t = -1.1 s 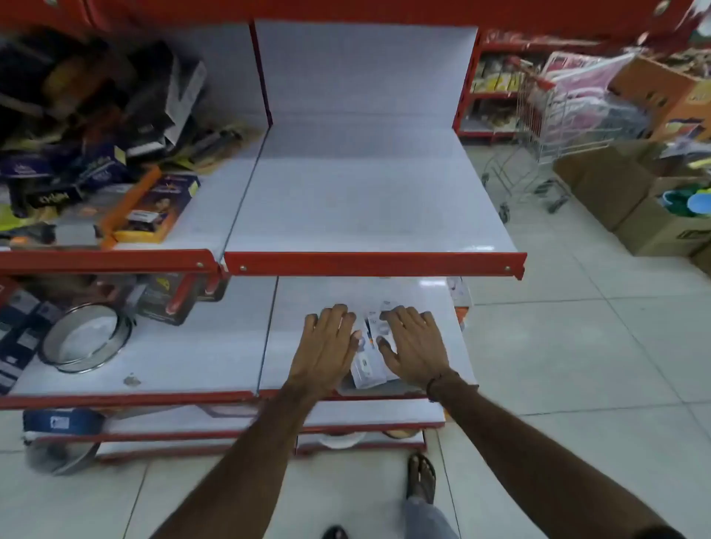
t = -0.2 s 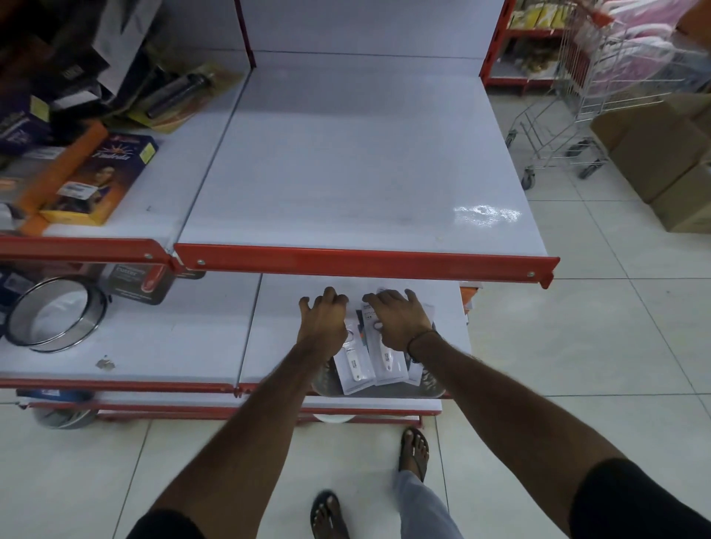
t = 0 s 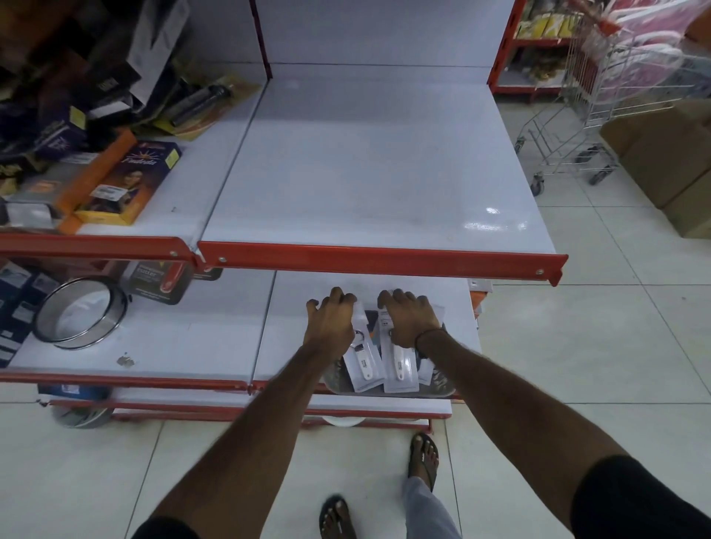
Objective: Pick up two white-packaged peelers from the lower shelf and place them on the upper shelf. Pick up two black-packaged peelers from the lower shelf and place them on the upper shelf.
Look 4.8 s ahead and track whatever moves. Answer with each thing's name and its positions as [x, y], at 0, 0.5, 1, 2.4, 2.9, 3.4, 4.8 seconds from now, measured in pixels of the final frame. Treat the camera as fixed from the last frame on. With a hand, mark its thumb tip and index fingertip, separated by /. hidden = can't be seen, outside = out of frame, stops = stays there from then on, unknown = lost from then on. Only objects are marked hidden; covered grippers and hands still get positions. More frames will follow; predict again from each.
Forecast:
white peeler in packaging: [362, 357] [361, 363] [305, 217] [304, 218] [301, 199] stops
white peeler in packaging: [399, 356] [402, 358] [387, 228] [356, 215] stops
black peeler in packaging: hidden hidden [389, 334] [389, 334] [389, 334] [389, 334] [404, 204]
black peeler in packaging: hidden hidden [420, 345] [420, 345] [420, 345] [420, 345] [481, 216]
left hand: [348, 328]/[352, 302] [344, 330]/[366, 314] [282, 137]/[317, 125] [304, 176]/[315, 162] [370, 288]/[376, 280] [400, 320]/[410, 285] [385, 138]/[420, 105]
right hand: [397, 331]/[386, 302] [414, 332]/[400, 327] [403, 159]/[367, 153] [361, 173]/[351, 160] [410, 252]/[405, 256] [427, 323]/[439, 290] [507, 131]/[487, 122]

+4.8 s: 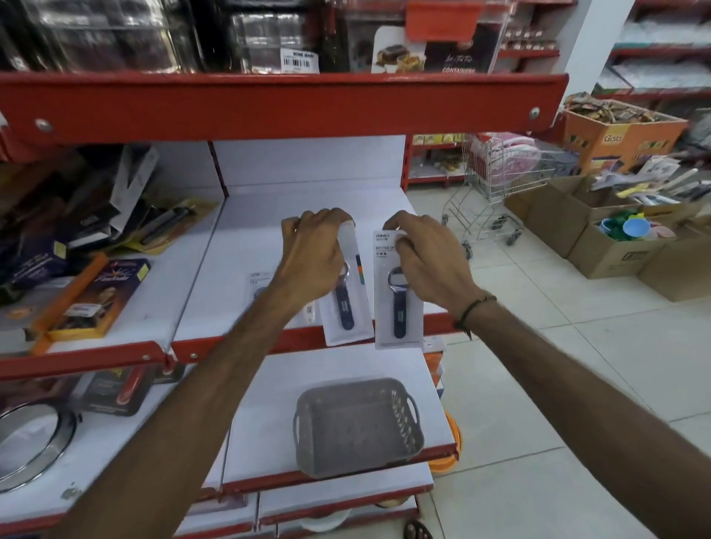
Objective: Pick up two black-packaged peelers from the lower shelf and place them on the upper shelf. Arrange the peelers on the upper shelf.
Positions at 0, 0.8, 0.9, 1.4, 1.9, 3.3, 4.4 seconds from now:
white peeler in packaging: [259, 289] [259, 289] [259, 289] [260, 304] [261, 303] [261, 284] [261, 284]
black peeler in packaging: [344, 289] [349, 295] [350, 304] [350, 304] [350, 304] [344, 298] [343, 297]
black peeler in packaging: [399, 291] [390, 294] [391, 305] [391, 305] [391, 305] [389, 293] [383, 295]
left hand: [323, 244]/[346, 219] [324, 265]/[336, 248] [302, 275]/[312, 251] [252, 329]/[266, 280] [255, 328]/[267, 281] [346, 316]/[335, 296] [347, 317]/[336, 289]
right hand: [404, 233]/[391, 228] [378, 261]/[370, 253] [362, 269]/[356, 253] [316, 323]/[303, 286] [314, 323]/[303, 285] [393, 308]/[378, 275] [392, 307]/[371, 276]

